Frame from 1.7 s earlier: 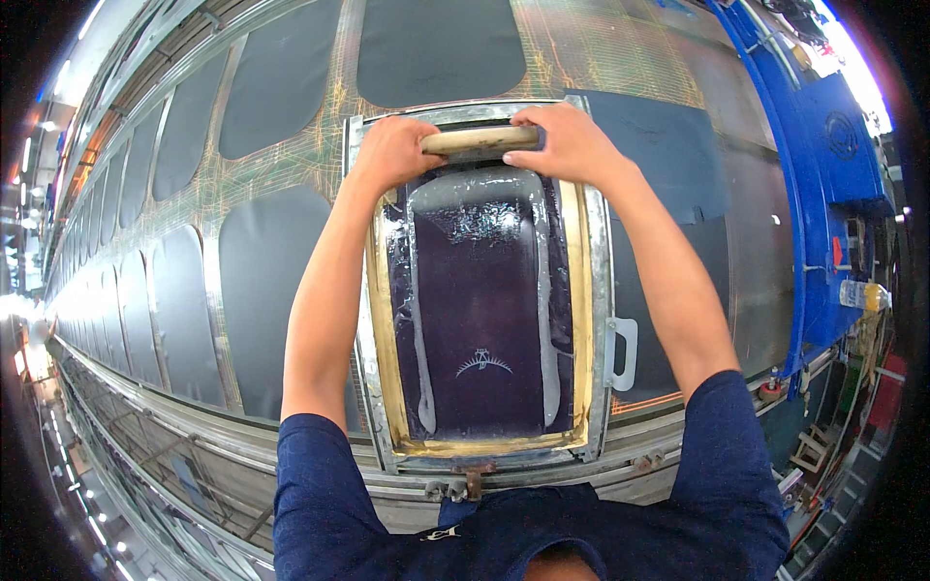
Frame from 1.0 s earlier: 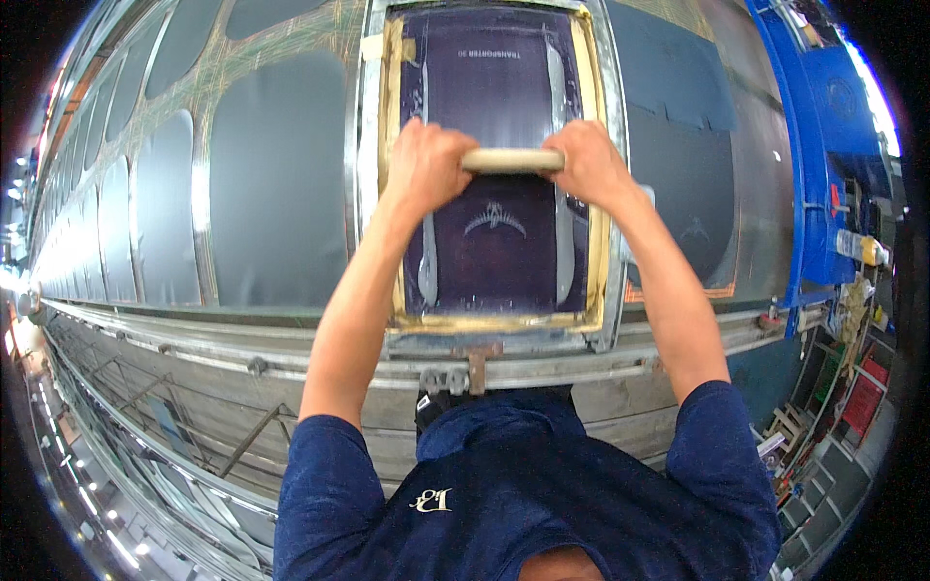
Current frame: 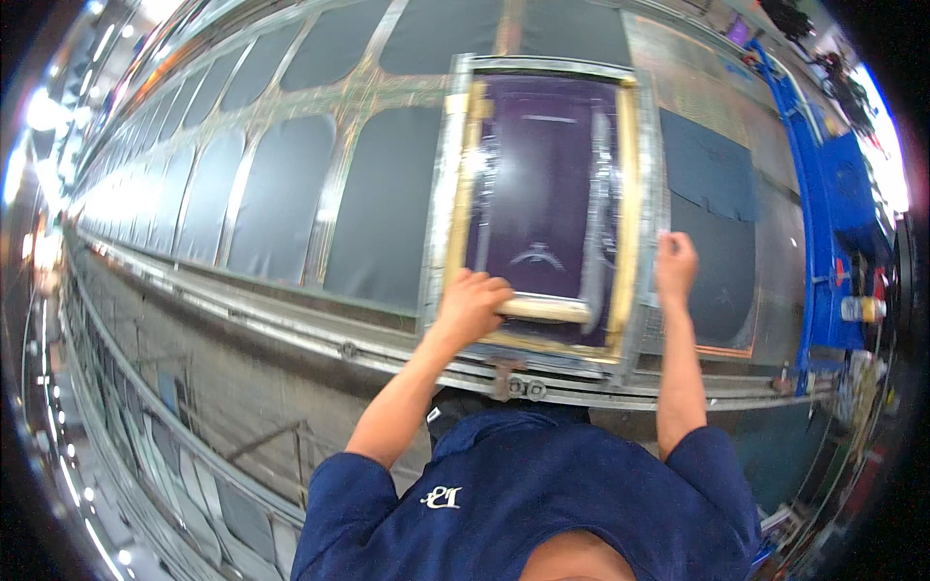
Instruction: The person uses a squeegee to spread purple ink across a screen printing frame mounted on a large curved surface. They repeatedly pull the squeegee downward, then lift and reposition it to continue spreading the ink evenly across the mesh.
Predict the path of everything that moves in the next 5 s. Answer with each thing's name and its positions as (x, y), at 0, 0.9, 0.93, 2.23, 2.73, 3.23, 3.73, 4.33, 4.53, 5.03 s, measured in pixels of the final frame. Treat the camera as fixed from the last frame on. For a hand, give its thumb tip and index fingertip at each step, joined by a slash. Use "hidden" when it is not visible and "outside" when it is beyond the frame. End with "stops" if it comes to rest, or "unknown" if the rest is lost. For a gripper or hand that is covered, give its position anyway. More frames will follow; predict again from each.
wooden-handled squeegee: (533, 306) (406, 249) (410, 232) (408, 287) (404, 284) (277, 264) (284, 250) (316, 103) (318, 113) (281, 262)
metal screen printing frame with purple mesh: (545, 211) (428, 205) (427, 201) (412, 207) (418, 205) (306, 187) (318, 199) (311, 195) stops
left hand: (491, 315)/(507, 296) (374, 249)/(386, 239) (378, 233)/(390, 223) (376, 288)/(385, 278) (372, 291)/(380, 277) (259, 275)/(261, 261) (263, 253)/(270, 242) (301, 112)/(301, 106) (302, 121)/(302, 115) (263, 260)/(265, 255)
right hand: (661, 233)/(660, 240) (527, 223)/(535, 229) (529, 225)/(537, 231) (426, 304)/(432, 282) (542, 212)/(548, 221) (374, 196)/(385, 202) (378, 206)/(390, 210) (324, 112)/(335, 99) (329, 121)/(339, 113) (293, 273)/(301, 256)

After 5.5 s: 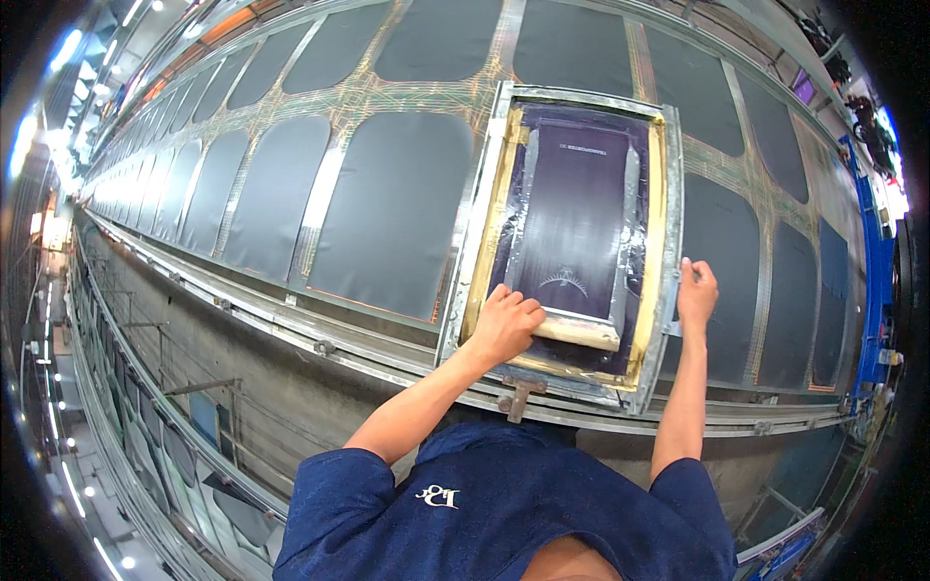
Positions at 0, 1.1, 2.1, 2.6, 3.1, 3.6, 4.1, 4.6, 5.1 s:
wooden-handled squeegee: (565, 330) (392, 236) (413, 181) (386, 289) (316, 264) (257, 279) (299, 141) (308, 132) (273, 255)
metal screen printing frame with purple mesh: (573, 241) (414, 205) (397, 199) (404, 205) (339, 187) (296, 192) (309, 179) stops
left hand: (522, 329)/(535, 318) (363, 237)/(372, 227) (389, 181)/(386, 178) (350, 284)/(362, 275) (290, 266)/(297, 256) (241, 283)/(245, 272) (283, 143)/(285, 140) (295, 138)/(296, 128) (253, 256)/(258, 245)
right hand: (686, 258)/(687, 271) (511, 237)/(521, 242) (436, 196)/(440, 184) (522, 221)/(535, 228) (423, 201)/(433, 211) (354, 197)/(363, 203) (312, 188)/(322, 178) (143, 224)/(138, 220) (283, 274)/(290, 266)

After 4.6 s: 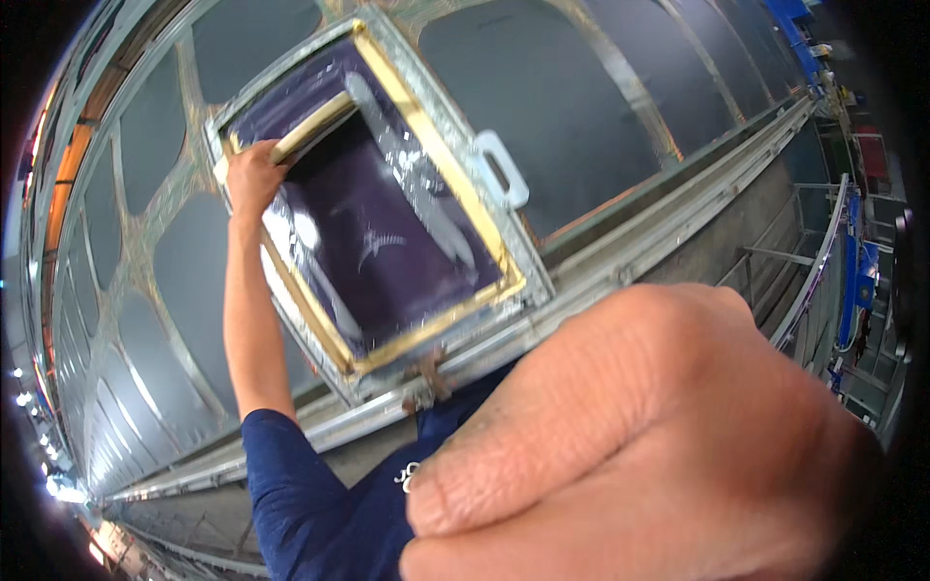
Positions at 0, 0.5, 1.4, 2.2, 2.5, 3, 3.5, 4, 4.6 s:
wooden-handled squeegee: (305, 132) (409, 305) (397, 365) (388, 363) (382, 348) (379, 320) (415, 255) (364, 254) (292, 88)
left hand: (289, 154)/(281, 141) (378, 338)/(379, 314) (374, 374)/(362, 357) (358, 368)/(358, 350) (363, 351)/(352, 339) (361, 351)/(356, 319) (391, 244)/(415, 235) (337, 240)/(342, 238) (277, 113)/(266, 107)
right hand: (417, 498)/(372, 520) (619, 237)/(613, 222) (674, 237)/(673, 229) (671, 239)/(668, 229) (669, 224)/(666, 213) (667, 211)/(667, 206) (664, 203)/(665, 197) (552, 128)/(548, 123) (322, 84)/(324, 71)

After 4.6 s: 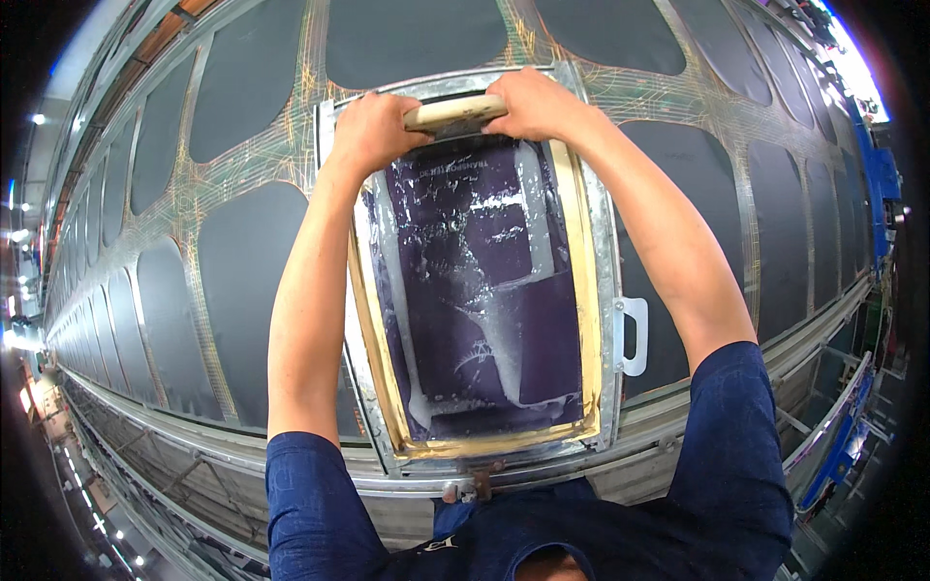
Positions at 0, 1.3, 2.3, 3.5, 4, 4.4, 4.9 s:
wooden-handled squeegee: (455, 113) (489, 409) (281, 373) (296, 382) (295, 413) (217, 411) (195, 392)
metal screen printing frame with purple mesh: (472, 273) (476, 284) (287, 296) (265, 322) (282, 316) (204, 320) (205, 304)
left hand: (427, 136)/(416, 120) (444, 418)/(455, 404) (256, 377)/(259, 371) (267, 382)/(269, 376) (275, 411)/(273, 408) (209, 419)/(202, 409) (187, 398)/(183, 389)
right hand: (493, 128)/(498, 110) (654, 266)/(654, 278) (396, 307)/(412, 308) (327, 387)/(316, 372) (408, 294)/(428, 292) (267, 313)/(280, 315) (237, 322)/(250, 324)

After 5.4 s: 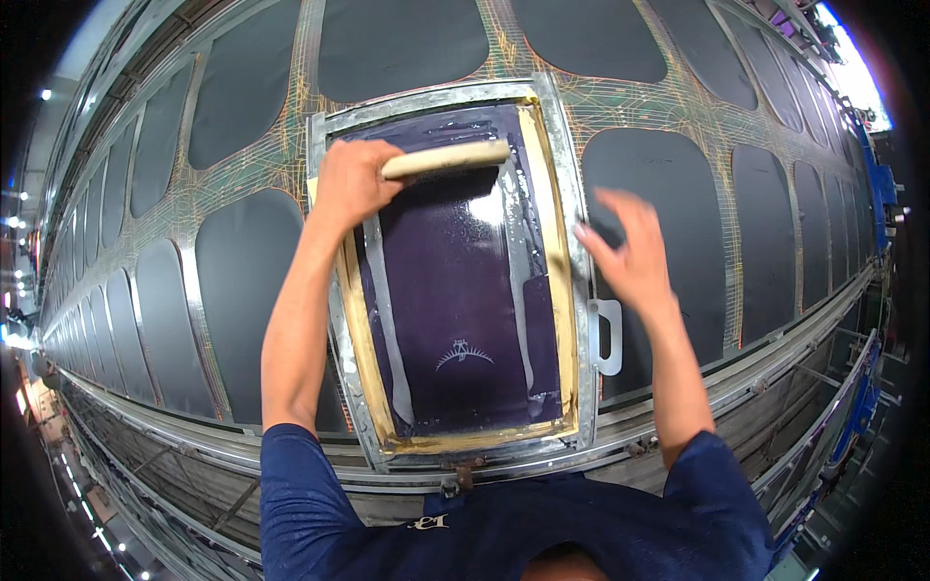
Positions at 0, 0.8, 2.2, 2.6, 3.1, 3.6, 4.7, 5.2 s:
wooden-handled squeegee: (434, 160) (476, 346) (306, 441) (267, 304) (249, 182) (287, 357) (200, 400) (192, 391)
metal screen printing frame with purple mesh: (452, 273) (452, 273) (285, 298) (296, 298) (282, 306) (282, 306) (192, 320) (205, 313)
left hand: (402, 181)/(403, 162) (429, 357)/(439, 345) (285, 444)/(285, 435) (244, 315)/(250, 304) (234, 205)/(232, 192) (261, 360)/(264, 353) (191, 407)/(189, 400) (181, 391)/(181, 384)
right hand: (578, 235)/(601, 195) (518, 345)/(508, 332) (386, 297)/(399, 300) (387, 311)/(406, 314) (267, 191)/(279, 170) (315, 359)/(303, 346) (236, 316)/(249, 318) (236, 322)/(247, 325)

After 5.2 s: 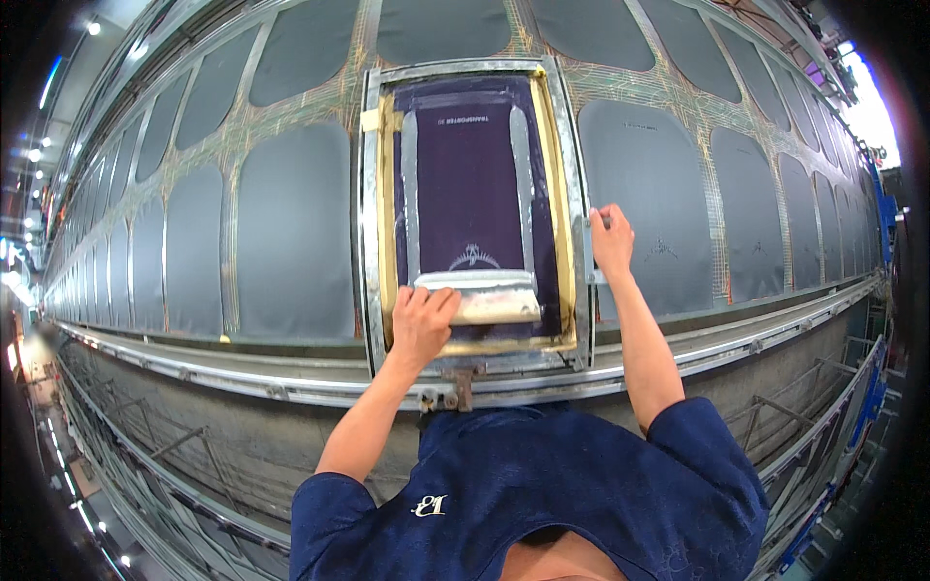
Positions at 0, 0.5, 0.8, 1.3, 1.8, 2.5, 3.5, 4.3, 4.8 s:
wooden-handled squeegee: (480, 302) (467, 93) (469, 95) (492, 300) (487, 317) (299, 327) (300, 120) (303, 322) (295, 325)
metal screen printing frame with purple mesh: (469, 212) (471, 212) (471, 212) (471, 212) (472, 213) (310, 217) (318, 231) stops
left hand: (440, 308)/(454, 293) (438, 110)/(436, 99) (445, 109)/(439, 101) (447, 301)/(457, 291) (441, 325)/(455, 314) (271, 339)/(276, 327) (281, 136)/(277, 129) (278, 325)/(280, 318) (271, 331)/(276, 321)
right hand: (593, 210)/(599, 217) (506, 102)/(512, 79) (493, 106)/(504, 96) (525, 300)/(517, 280) (603, 202)/(610, 210) (402, 215)/(413, 226) (311, 128)/(323, 109) (326, 322)/(324, 301) (409, 208)/(421, 222)

